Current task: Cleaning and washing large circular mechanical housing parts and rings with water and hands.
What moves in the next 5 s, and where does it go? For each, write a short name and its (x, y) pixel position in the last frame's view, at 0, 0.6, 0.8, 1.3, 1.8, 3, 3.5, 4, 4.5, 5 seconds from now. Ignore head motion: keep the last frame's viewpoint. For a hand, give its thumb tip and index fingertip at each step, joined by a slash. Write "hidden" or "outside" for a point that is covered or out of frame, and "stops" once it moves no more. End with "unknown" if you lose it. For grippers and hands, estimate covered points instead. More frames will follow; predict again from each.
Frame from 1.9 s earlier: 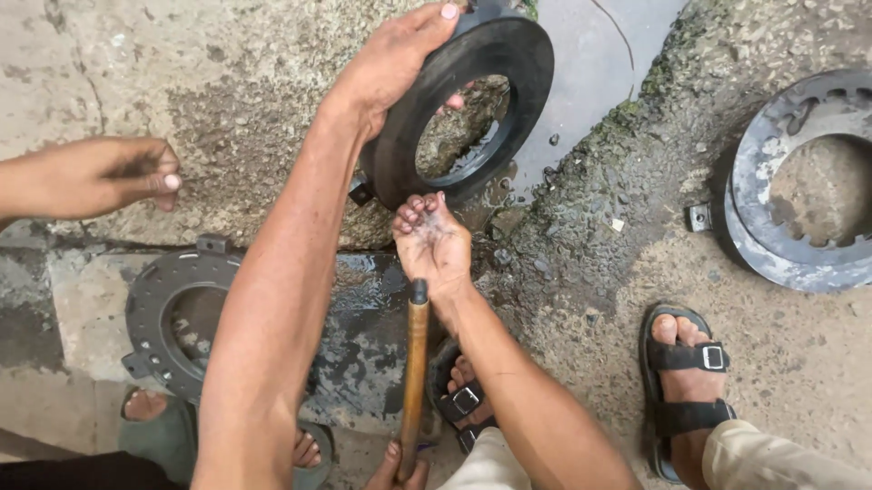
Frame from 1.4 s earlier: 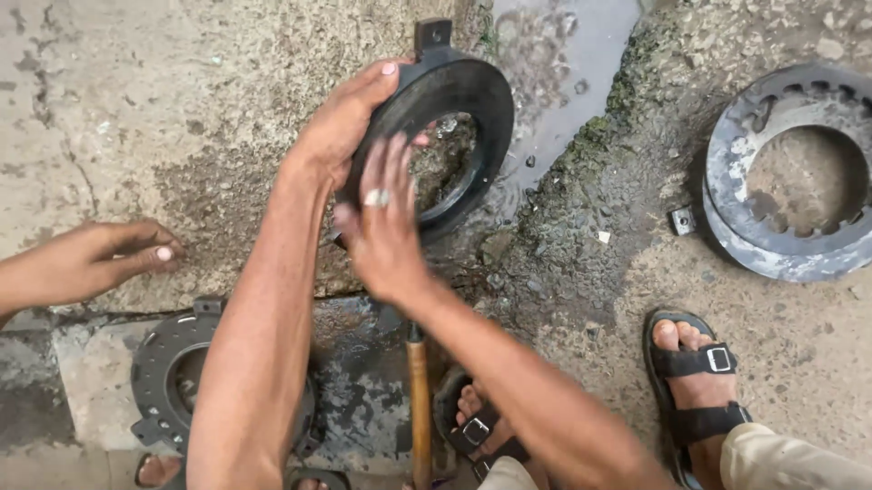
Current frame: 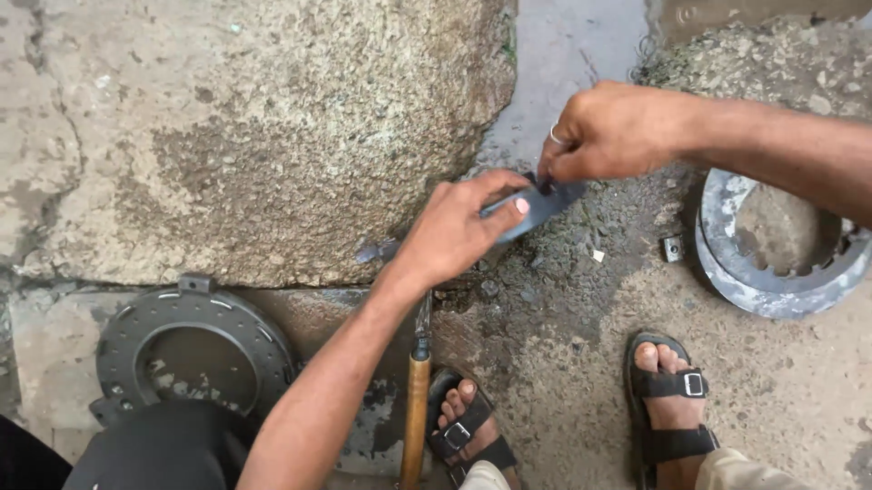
black ring housing with mounting tabs: (504, 218) (477, 227) (470, 223) (465, 219) (471, 214) (471, 222) (465, 220) (473, 219) (469, 217) (465, 221)
left hand: (521, 205)/(524, 186) (525, 224)/(523, 203) (520, 224)/(518, 206) (526, 230)/(523, 208) (527, 230)/(525, 211) (490, 201)/(480, 212) (485, 209)/(481, 217) (485, 202)/(479, 213) (489, 205)/(487, 209) (491, 210)/(482, 218)
right hand: (553, 173)/(554, 176) (549, 206)/(558, 205) (549, 213)/(563, 207) (558, 217)/(567, 207) (548, 218)/(571, 207) (551, 214)/(536, 202) (623, 174)/(587, 180) (667, 156)/(625, 170) (633, 159)/(581, 177) (581, 171)/(561, 181)

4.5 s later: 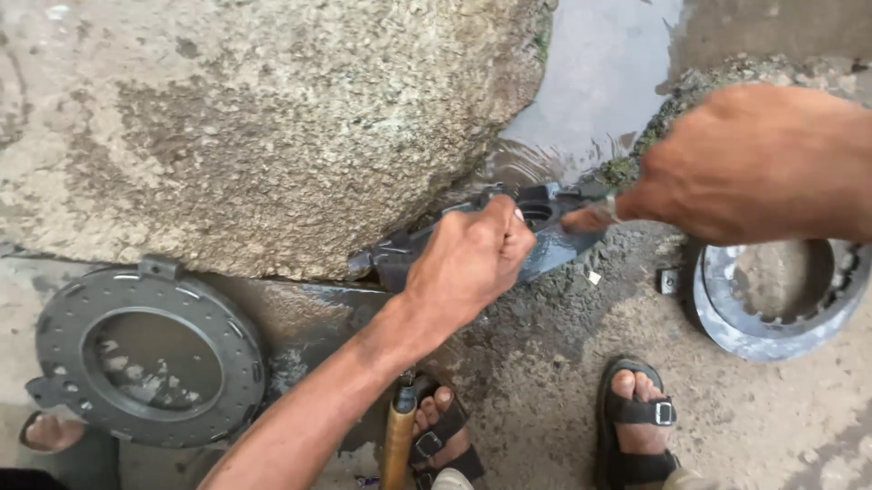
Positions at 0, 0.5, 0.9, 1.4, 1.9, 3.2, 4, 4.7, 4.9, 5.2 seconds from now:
black ring housing with mounting tabs: (484, 242) (477, 245) (484, 231) (485, 217) (482, 188) (490, 195) (530, 247) (510, 217) (505, 219) (522, 213)
left hand: (508, 233)/(505, 236) (508, 237)/(497, 245) (504, 213)/(494, 226) (489, 192)/(477, 212) (488, 150)/(475, 167) (516, 162)/(505, 166) (497, 169)/(529, 199) (462, 150)/(535, 206) (515, 172)/(557, 199) (547, 171)/(583, 188)
right hand: (674, 208)/(606, 209) (614, 210)/(584, 211) (682, 310)/(652, 338) (387, 285)/(353, 303) (407, 295)/(406, 316) (586, 144)/(565, 110) (608, 114)/(624, 171) (451, 335)/(462, 290) (542, 318)/(538, 292) (554, 393)/(573, 384)

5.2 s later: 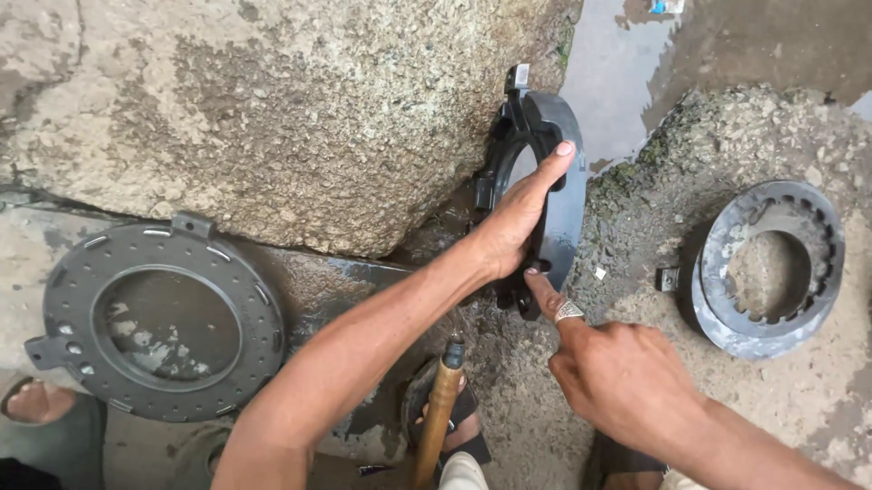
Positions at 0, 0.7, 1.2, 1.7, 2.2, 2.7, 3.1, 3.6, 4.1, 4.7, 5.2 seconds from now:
black ring housing with mounting tabs: (533, 197) (525, 199) (532, 202) (557, 204) (542, 202) (533, 209) (549, 209) (550, 209) (552, 207) stops
left hand: (562, 154)/(585, 180) (575, 163)/(563, 188) (587, 163)/(588, 169) (627, 161)/(641, 172) (607, 167)/(625, 192) (596, 168)/(607, 183) (612, 174)/(624, 212) (615, 178)/(585, 195) (613, 179)/(609, 192) (626, 183)/(588, 180) (624, 187)/(607, 184)
right hand: (561, 361)/(578, 355) (561, 345)/(575, 269) (585, 368)/(592, 280) (600, 319)/(604, 247) (579, 328)/(592, 261) (572, 358)/(588, 282) (452, 260)/(434, 260) (422, 238)/(414, 242) (453, 254)/(442, 263) (671, 288)/(639, 268) (646, 303)/(624, 295)

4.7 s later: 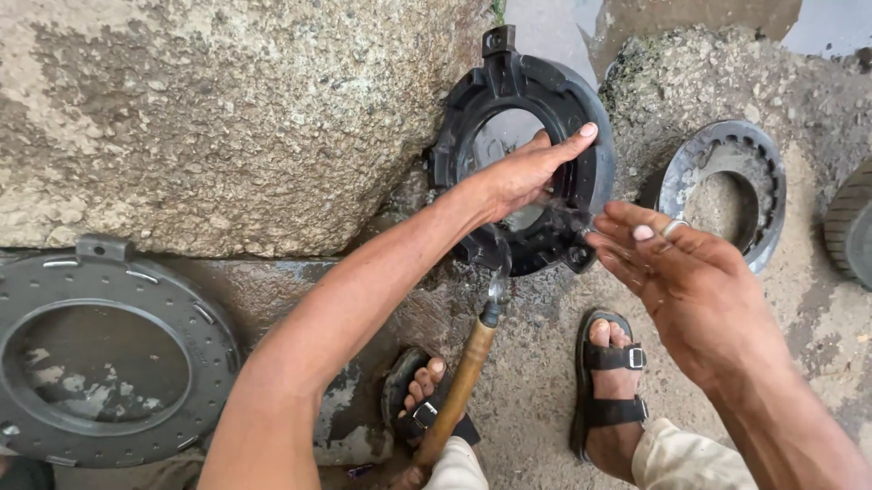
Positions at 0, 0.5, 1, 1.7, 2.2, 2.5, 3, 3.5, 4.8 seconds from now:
black ring housing with mounting tabs: (520, 161) (518, 162) (509, 164) (495, 167) (495, 162) (498, 199) (457, 242) (418, 297) (325, 294)
left hand: (588, 131)/(547, 135) (586, 134)/(567, 136) (541, 223)/(552, 185) (520, 239)/(540, 222) (508, 72)/(545, 120) (516, 127)/(536, 150) (504, 234)/(494, 206) (495, 360)/(489, 280) (217, 247)/(193, 275)
right hand: (647, 231)/(612, 217) (622, 251)/(598, 246) (572, 272)/(578, 254) (544, 274)/(560, 259) (539, 267)/(557, 253) (518, 297)/(520, 298) (483, 196)/(483, 218) (478, 325)/(499, 288) (357, 203)/(348, 166)

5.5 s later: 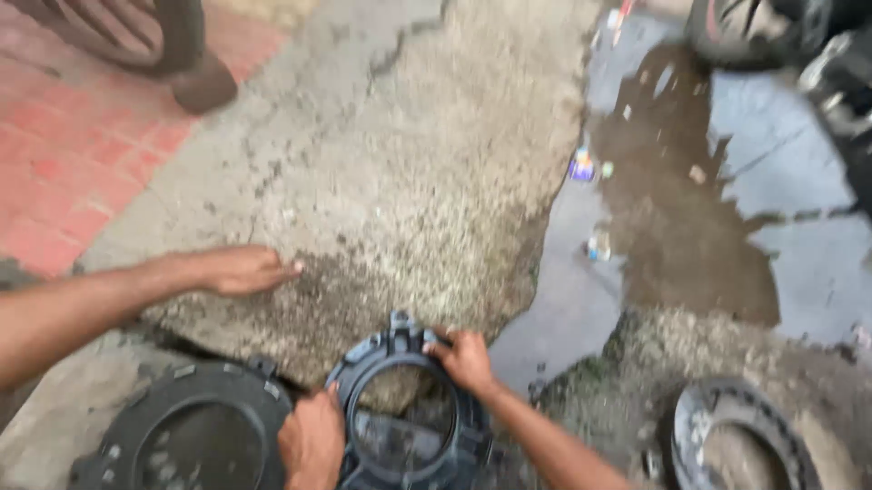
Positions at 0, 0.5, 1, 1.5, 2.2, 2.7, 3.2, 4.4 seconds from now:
black ring housing with mounting tabs: (405, 411) (415, 412) (418, 407) stops
left hand: (334, 388)/(322, 406) (353, 390)/(343, 375) (356, 388)/(347, 372) (356, 387)/(348, 370) (357, 388)/(351, 371) stops
right hand: (427, 347)/(435, 329) (453, 388)/(446, 363) (458, 382)/(448, 357) (495, 399)/(481, 374) (499, 405)/(487, 386) (476, 415)/(474, 390) (463, 419)/(477, 383) (503, 405)/(490, 389)

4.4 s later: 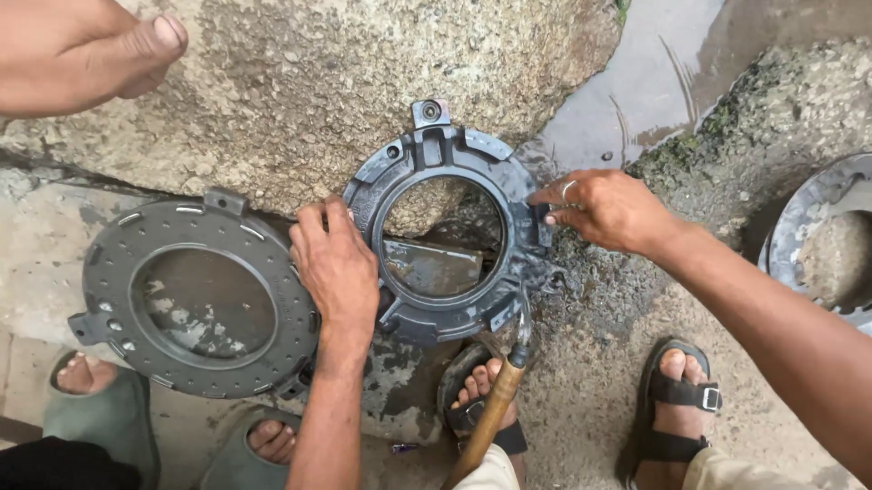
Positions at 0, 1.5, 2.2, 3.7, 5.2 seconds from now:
right hand: (551, 223)/(534, 200) (527, 327)/(517, 261) (539, 328)/(518, 264) (582, 314)/(526, 276) (503, 350)/(471, 329)

